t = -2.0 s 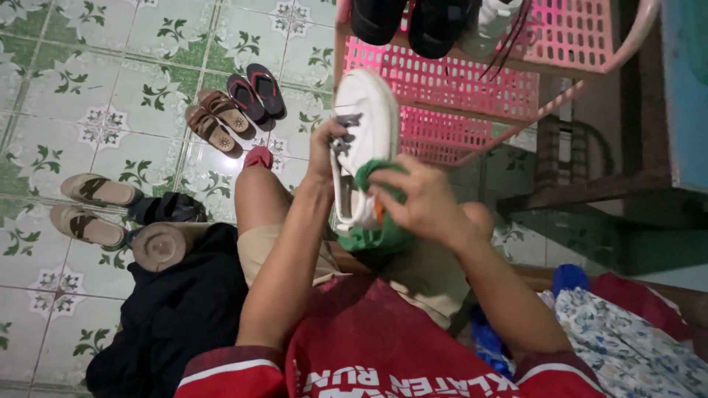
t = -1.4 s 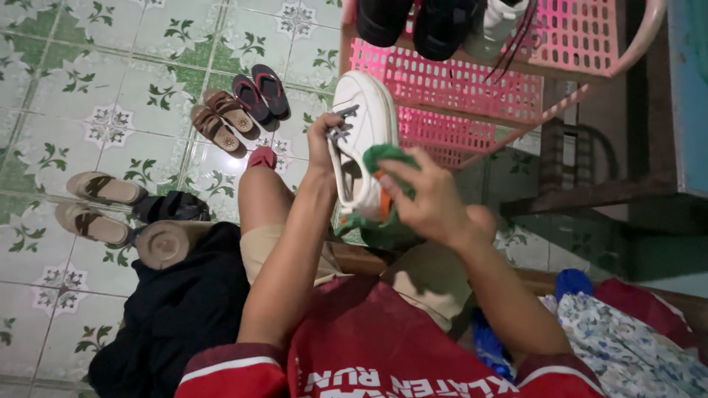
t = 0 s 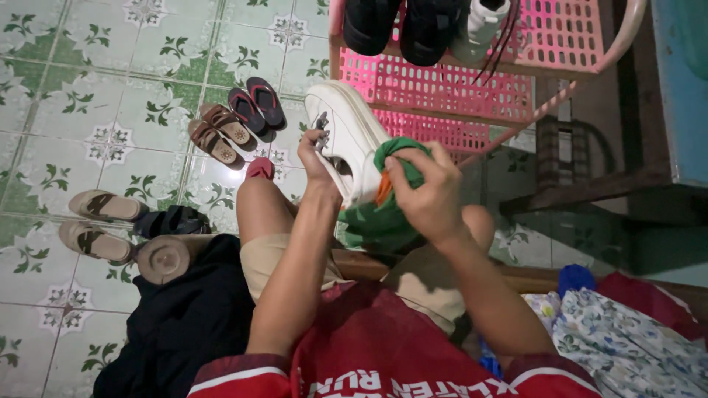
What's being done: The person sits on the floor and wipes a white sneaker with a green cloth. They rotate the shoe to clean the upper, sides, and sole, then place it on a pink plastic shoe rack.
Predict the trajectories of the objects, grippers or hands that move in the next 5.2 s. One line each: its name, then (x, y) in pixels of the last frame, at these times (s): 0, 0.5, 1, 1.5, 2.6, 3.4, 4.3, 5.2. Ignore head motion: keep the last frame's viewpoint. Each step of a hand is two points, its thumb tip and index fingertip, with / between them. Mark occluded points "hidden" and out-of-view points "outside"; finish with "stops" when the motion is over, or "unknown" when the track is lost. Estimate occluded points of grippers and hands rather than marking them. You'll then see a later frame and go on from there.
white sneaker with grey laces: (347, 140) (347, 143) (377, 199) (358, 155) (351, 121) (344, 109) (337, 101) (370, 115)
green cloth: (387, 199) (375, 220) (427, 147) (385, 153) (389, 183) (389, 186) (391, 188) (369, 193)
left hand: (320, 131)/(349, 111) (316, 130)/(346, 110) (356, 179)/(365, 182) (332, 137)/(347, 127) (319, 112)/(356, 98) (332, 106)/(365, 98) (337, 115)/(330, 102) (370, 133)/(347, 114)
right hand: (391, 162)/(395, 154) (372, 214)/(371, 199) (403, 105)/(407, 95) (377, 165)/(376, 143) (385, 161)/(400, 138) (402, 133)/(405, 117) (399, 130)/(408, 120) (364, 201)/(363, 186)

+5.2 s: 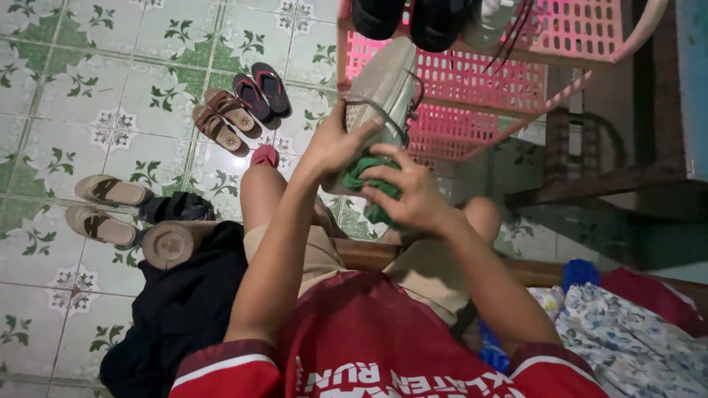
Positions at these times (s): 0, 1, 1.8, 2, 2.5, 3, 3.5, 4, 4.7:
white sneaker with grey laces: (376, 105) (376, 119) (372, 130) (376, 127) (374, 122) (375, 127) (372, 133) (374, 135) (370, 128)
green cloth: (373, 185) (396, 174) (386, 165) (369, 200) (365, 195) (374, 189) (413, 186) (416, 178) (383, 184)
left hand: (376, 124)/(352, 103) (355, 116)/(366, 117) (354, 124)/(365, 134) (353, 124)/(367, 120) (353, 120)/(366, 119) (356, 121)/(371, 122) (351, 124)/(377, 130) (356, 136)/(368, 137) (350, 132)/(368, 131)
right hand: (368, 194)/(367, 178) (375, 167)/(379, 151) (377, 176)/(378, 163) (369, 213)/(366, 198) (364, 211)/(358, 194) (368, 190)/(368, 172) (405, 150)/(412, 136) (409, 135)/(415, 122) (375, 191)/(375, 177)

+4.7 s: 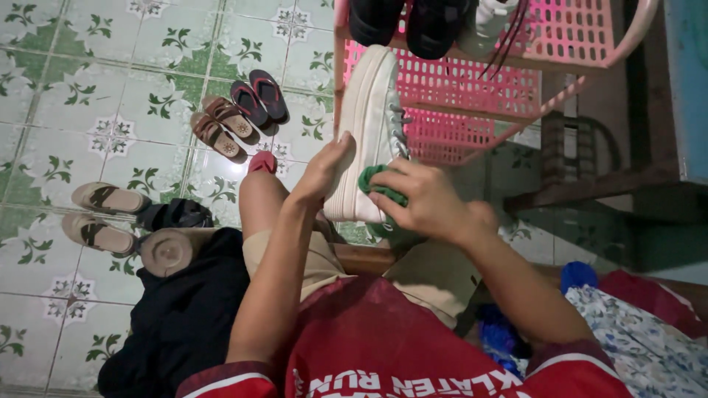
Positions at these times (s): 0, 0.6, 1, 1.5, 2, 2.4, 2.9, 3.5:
white sneaker with grey laces: (367, 133) (375, 150) (386, 165) (381, 153) (387, 166) (378, 162) (383, 166) (384, 161)
green cloth: (382, 188) (391, 176) (428, 160) (398, 174) (425, 168) (394, 182) (418, 177) (387, 153)
left hand: (348, 137)/(366, 135) (359, 140)/(370, 156) (377, 155)/(378, 143) (364, 147)/(379, 144) (373, 166)/(373, 141) (360, 158)/(356, 146) (372, 160)/(368, 141) (369, 154)/(371, 133)
right hand: (375, 195)/(374, 181) (379, 182)/(381, 167) (420, 97)/(426, 84) (387, 173)/(389, 162) (417, 124)/(423, 114) (382, 201)/(382, 191) (406, 126)/(411, 114) (382, 169)/(375, 149)

